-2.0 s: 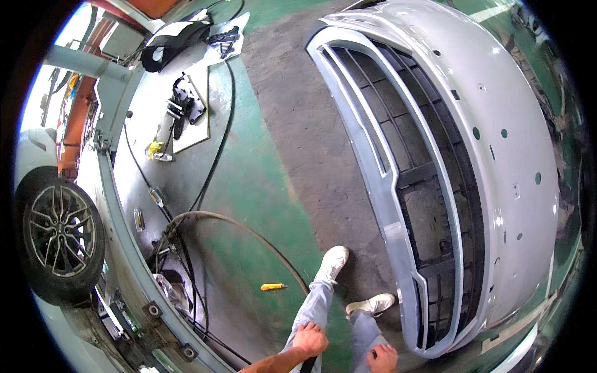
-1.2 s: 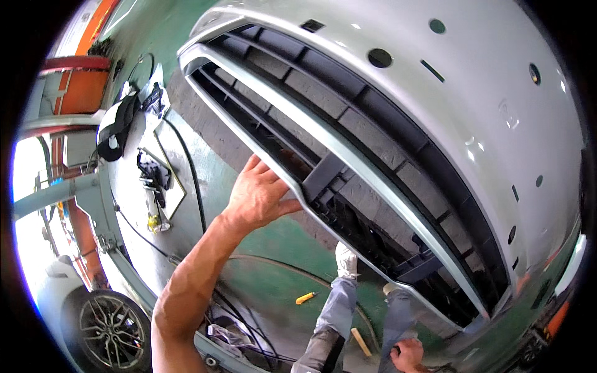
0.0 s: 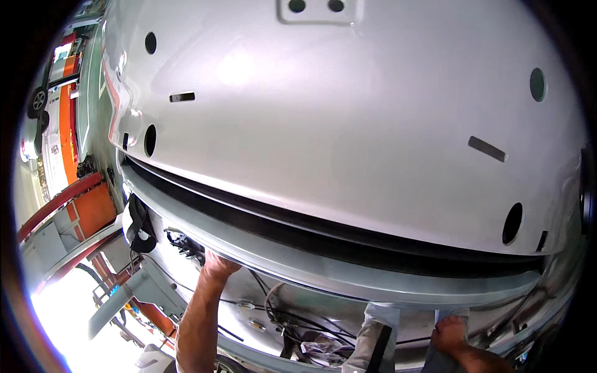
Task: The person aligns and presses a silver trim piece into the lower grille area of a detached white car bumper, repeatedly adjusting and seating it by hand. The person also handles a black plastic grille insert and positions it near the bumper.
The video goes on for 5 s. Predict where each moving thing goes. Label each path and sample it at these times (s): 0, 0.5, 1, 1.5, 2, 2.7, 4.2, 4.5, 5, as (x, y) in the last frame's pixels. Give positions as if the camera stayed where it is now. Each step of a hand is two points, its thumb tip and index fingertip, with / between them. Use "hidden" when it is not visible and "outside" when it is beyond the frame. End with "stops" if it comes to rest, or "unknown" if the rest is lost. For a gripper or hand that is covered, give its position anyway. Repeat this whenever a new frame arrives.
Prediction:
silver grille trim piece: (266, 250) (263, 240) (247, 241) (245, 257) (240, 260) (304, 150) stops
left hand: (246, 242)/(242, 224) (247, 237)/(239, 218) (245, 257)/(225, 247) (281, 279)/(302, 280) (358, 316)/(369, 312) (416, 330)/(410, 321) (415, 319)/(407, 316) stops
right hand: (435, 333)/(439, 330) (435, 333)/(439, 329) (434, 333)/(437, 329) (437, 332)/(441, 329) (437, 335)/(438, 323) (448, 325)/(452, 323) (459, 312)/(464, 307) stops

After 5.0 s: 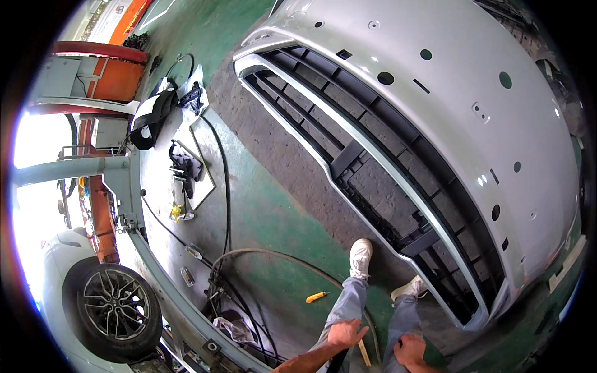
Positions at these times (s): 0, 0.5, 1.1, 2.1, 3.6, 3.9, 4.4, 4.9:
right hand: (396, 344)/(401, 343) (398, 342)/(403, 340) (401, 347)/(405, 346) (439, 353)/(441, 347) (446, 339)/(446, 336) (446, 339)/(446, 335) (452, 344)/(451, 341) (455, 321)/(457, 316)

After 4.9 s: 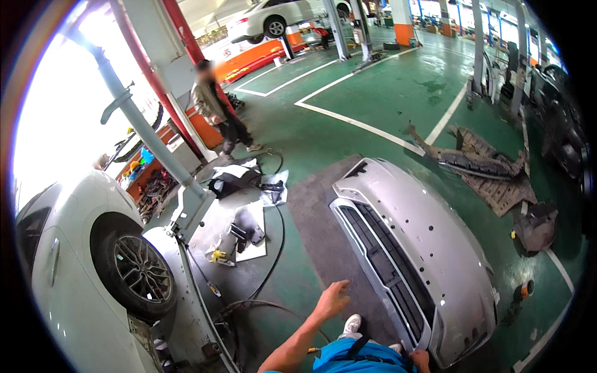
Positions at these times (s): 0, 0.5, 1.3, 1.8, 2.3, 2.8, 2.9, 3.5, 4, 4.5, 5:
silver grille trim piece: (384, 254) (384, 254) (384, 254) (384, 254) (384, 254) (384, 254) (384, 254) (384, 254) (376, 275) stops
blue-handled screwdriver: hidden hidden hidden (250, 172) (322, 225) (393, 291) (400, 312) (401, 355) (413, 352) (416, 348) (418, 341)
left hand: (346, 299)/(347, 281) (315, 271)/(314, 271) (260, 198)/(257, 204) (255, 171)/(252, 177) (328, 219)/(331, 223) (396, 283)/(402, 283) (400, 298)/(404, 298) (399, 345)/(395, 343) (399, 333)/(406, 328) (396, 335)/(403, 335) (397, 337)/(403, 335)
right hand: (411, 355)/(413, 354) (406, 350)/(407, 353) (398, 355)/(400, 357) (397, 358)/(397, 360) (392, 328)/(391, 330) (400, 320)/(407, 315) (400, 328)/(409, 320) (400, 357)/(399, 355) (411, 357)/(418, 352) (414, 355)/(420, 348) (419, 348)/(421, 342)

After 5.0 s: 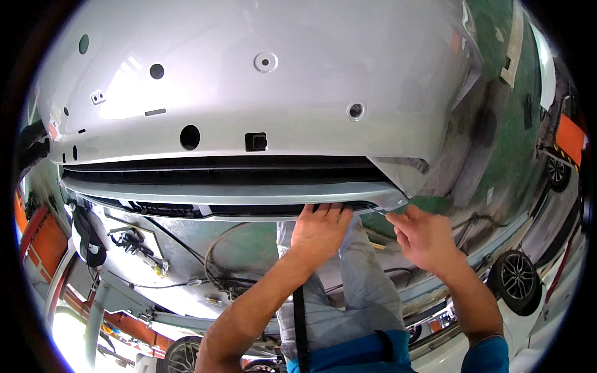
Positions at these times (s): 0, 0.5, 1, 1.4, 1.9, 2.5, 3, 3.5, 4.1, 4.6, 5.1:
silver grille trim piece: (182, 195) (177, 194) (179, 195) (178, 198) (176, 204) (182, 209) (181, 210) (177, 209) (188, 210) (172, 196) (166, 193)
blue-handled screwdriver: (386, 214) (382, 203) (391, 221) (391, 226) (381, 227) (386, 231) (382, 229) (375, 251) (346, 242) (333, 235) (326, 231)
left hand: (338, 225)/(346, 207) (346, 222)/(345, 214) (347, 227)/(349, 208) (353, 225)/(352, 214) (350, 224)/(350, 217) (359, 227)/(357, 219) (358, 225)/(359, 218) (355, 230)/(357, 226) (333, 235)/(335, 220) (329, 227)/(332, 212) (332, 221)/(335, 208)
right hand: (401, 231)/(394, 216) (391, 222)/(389, 211) (380, 228)/(386, 215) (381, 237)/(385, 222) (372, 229)/(376, 219) (376, 234)/(380, 223) (376, 230)/(376, 220) (361, 252)/(351, 227) (329, 244)/(336, 215) (321, 221)/(340, 231) (319, 245)/(337, 246)

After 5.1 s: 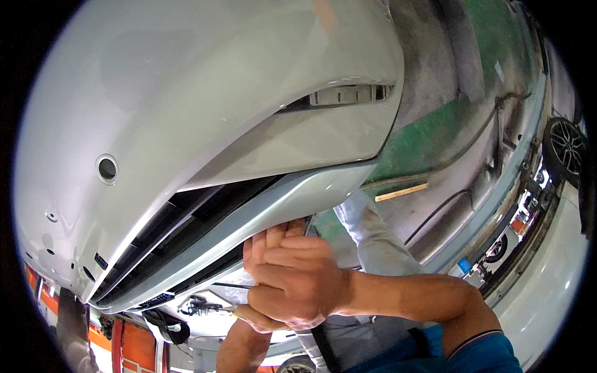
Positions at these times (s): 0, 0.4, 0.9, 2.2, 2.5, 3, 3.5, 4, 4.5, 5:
silver grille trim piece: (154, 283) (152, 284) (152, 284) (148, 291) (146, 291) (144, 292) (151, 284) (177, 265) (198, 182) (161, 228)
blue-handled screwdriver: (244, 287) (223, 295) (215, 294) hidden hidden (291, 360) (369, 269) (362, 239) (457, 263) hidden
left hand: (297, 235)/(288, 220) (294, 240)/(284, 224) (284, 249)/(273, 234) (257, 268)/(250, 252) (257, 269)/(250, 252) (254, 265)/(255, 251) (300, 258)/(288, 230) (314, 197)/(276, 184) (253, 185)/(217, 179) (240, 194)/(215, 202)
right hand: (241, 309)/(270, 298) (223, 284)/(251, 286) (227, 281)/(247, 279) (262, 297)/(275, 293) (266, 297)/(276, 292) (258, 360)/(285, 339) (344, 277)/(357, 270) (365, 248)/(366, 238) (454, 258)/(454, 257) (431, 278)/(433, 280)

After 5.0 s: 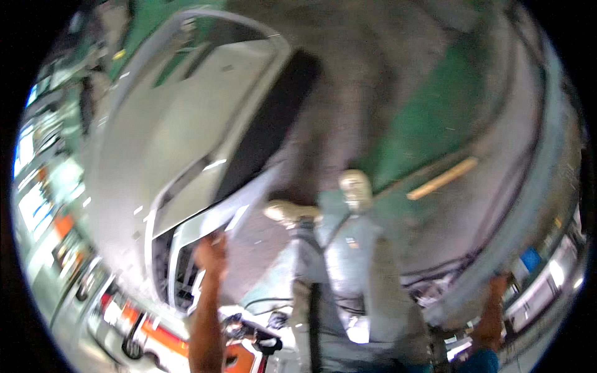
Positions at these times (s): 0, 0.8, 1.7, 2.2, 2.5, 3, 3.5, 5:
silver grille trim piece: (177, 256) (177, 253) (178, 250) (176, 257) (176, 261) (175, 260) (177, 263) (171, 296)
left hand: (222, 233)/(214, 240) (226, 233)/(220, 229) (234, 231)/(222, 227) (225, 243)/(219, 240) (228, 241)/(221, 240) (231, 238)/(219, 234) (240, 227)/(227, 227) (233, 212)/(224, 228)
right hand: (494, 277)/(497, 278) (278, 181)/(279, 171) (271, 174)/(269, 162) (275, 175)/(272, 164) (276, 175)/(273, 164) (273, 173)/(272, 166) (277, 173)/(275, 167) (258, 253)/(260, 238)

